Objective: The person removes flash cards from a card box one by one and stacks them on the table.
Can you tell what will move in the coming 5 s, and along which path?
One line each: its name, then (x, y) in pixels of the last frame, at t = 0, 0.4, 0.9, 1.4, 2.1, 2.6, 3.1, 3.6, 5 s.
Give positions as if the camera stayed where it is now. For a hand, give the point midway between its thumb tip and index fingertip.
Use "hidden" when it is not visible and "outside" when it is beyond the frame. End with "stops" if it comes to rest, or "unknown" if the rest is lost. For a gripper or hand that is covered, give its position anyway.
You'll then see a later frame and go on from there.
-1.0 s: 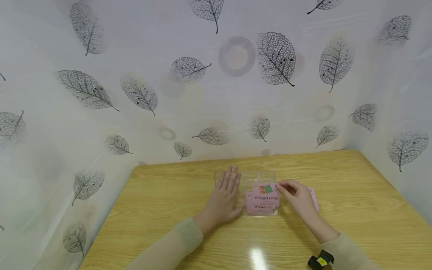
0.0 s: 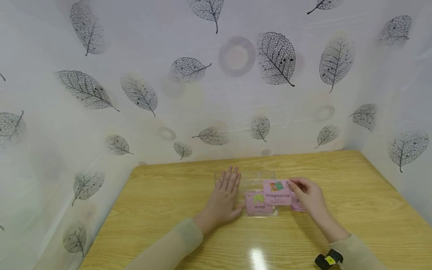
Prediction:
pink magazine flash card: (277, 193) (281, 191) (286, 190) (290, 191) (295, 191) (296, 191) (299, 192) (300, 193) (302, 196)
right hand: (289, 183) (293, 181) (297, 179) (301, 179) (306, 180) (308, 180) (311, 180) (312, 181) (313, 184)

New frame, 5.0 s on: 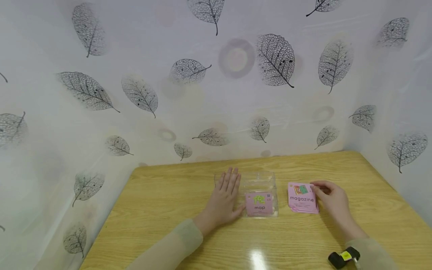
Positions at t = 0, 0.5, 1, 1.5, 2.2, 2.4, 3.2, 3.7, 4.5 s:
right hand: (313, 185) (313, 185) (313, 184) (309, 184) (306, 184) (304, 184) (297, 185) (291, 186) (283, 189)

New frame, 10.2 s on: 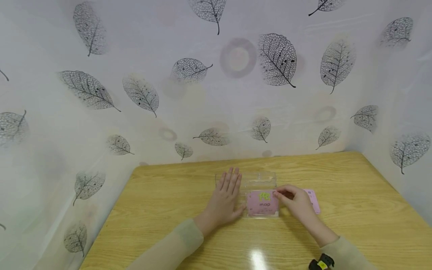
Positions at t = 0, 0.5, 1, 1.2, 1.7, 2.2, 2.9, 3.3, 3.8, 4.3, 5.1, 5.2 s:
pink map flash card: (264, 202) (264, 201) (265, 199) (266, 198) (269, 196) (273, 195) (278, 193) (280, 193) (284, 192) (287, 192) (293, 191) (294, 191)
right hand: (274, 193) (275, 192) (276, 190) (277, 189) (280, 187) (283, 186) (289, 184) (292, 184) (295, 183) (299, 183) (306, 181) (306, 181)

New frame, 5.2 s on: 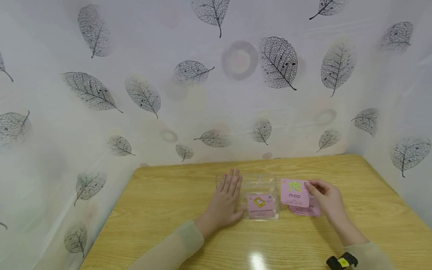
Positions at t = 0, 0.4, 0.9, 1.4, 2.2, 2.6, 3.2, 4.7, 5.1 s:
pink map flash card: (294, 193) (298, 193) (300, 195) (302, 197) (302, 198) (302, 197) (300, 204) stops

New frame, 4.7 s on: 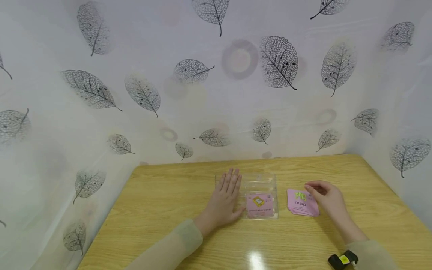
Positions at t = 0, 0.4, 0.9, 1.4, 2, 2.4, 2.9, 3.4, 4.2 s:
right hand: (307, 185) (304, 185) (299, 185) (294, 185) (288, 188) (285, 192) (279, 196) (276, 197) (274, 197)

